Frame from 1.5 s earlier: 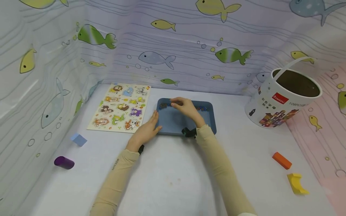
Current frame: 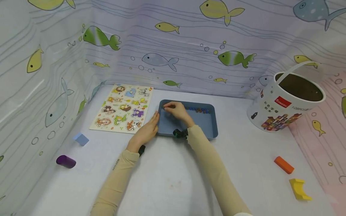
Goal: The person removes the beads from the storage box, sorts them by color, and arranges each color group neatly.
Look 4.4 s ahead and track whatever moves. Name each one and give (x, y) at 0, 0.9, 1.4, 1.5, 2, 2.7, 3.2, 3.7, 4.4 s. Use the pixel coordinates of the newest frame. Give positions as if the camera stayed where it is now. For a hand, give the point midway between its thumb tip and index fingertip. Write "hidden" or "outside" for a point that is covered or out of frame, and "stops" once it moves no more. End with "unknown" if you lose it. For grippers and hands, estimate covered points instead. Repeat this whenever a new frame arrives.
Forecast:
amber glass bead: hidden hidden hidden hidden hidden hidden hidden (163, 112) (142, 162)
right hand: (161, 108) (152, 146) (147, 149) (146, 150) (155, 125) (165, 105) (165, 109) (159, 111) (138, 164)

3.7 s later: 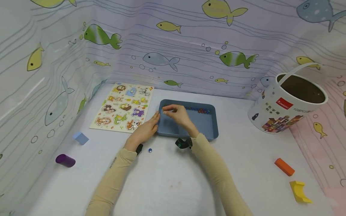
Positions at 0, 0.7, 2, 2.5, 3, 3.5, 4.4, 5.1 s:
amber glass bead: (163, 112) (141, 162) (146, 165) stops
amber glass bead: hidden hidden hidden hidden hidden (167, 108) (152, 163) (152, 165)
right hand: (160, 111) (138, 164) (164, 103) (161, 108) (161, 107) (163, 107) (147, 165) (152, 149)

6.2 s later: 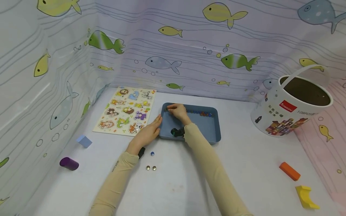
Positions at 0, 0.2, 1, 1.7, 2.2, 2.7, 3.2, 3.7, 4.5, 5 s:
amber glass bead: hidden hidden (173, 109) (167, 143) (160, 168) stops
right hand: (164, 109) (162, 112) (168, 108) (164, 143) (156, 169) (156, 170) (167, 123) (167, 106) (161, 114) (163, 108)

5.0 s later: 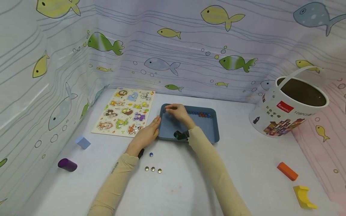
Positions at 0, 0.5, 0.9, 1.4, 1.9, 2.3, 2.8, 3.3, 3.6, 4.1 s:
amber glass bead: hidden (170, 113) (168, 137) (166, 169) stops
right hand: (162, 109) (167, 113) (165, 137) (162, 170) (163, 165) (172, 124) (167, 107) (162, 109) (160, 112) (161, 109)

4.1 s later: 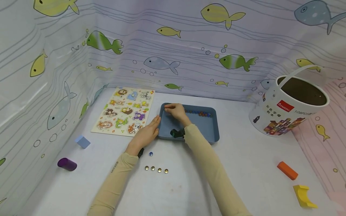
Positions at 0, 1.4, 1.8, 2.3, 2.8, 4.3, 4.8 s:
amber glass bead: (166, 110) (172, 168) (173, 171) stops
right hand: (161, 108) (169, 169) (169, 173) (173, 150) (177, 116) (160, 113) (164, 107)

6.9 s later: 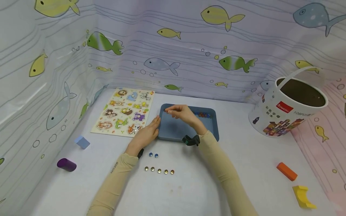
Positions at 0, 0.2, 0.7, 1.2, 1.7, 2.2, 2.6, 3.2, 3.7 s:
red glass bead: (165, 110) (165, 110) (165, 110) (164, 112) (163, 111) (166, 114) (166, 132) (160, 158) (161, 160)
right hand: (164, 112) (166, 107) (166, 107) (159, 113) (159, 110) (163, 114) (163, 132) (156, 159) (157, 159)

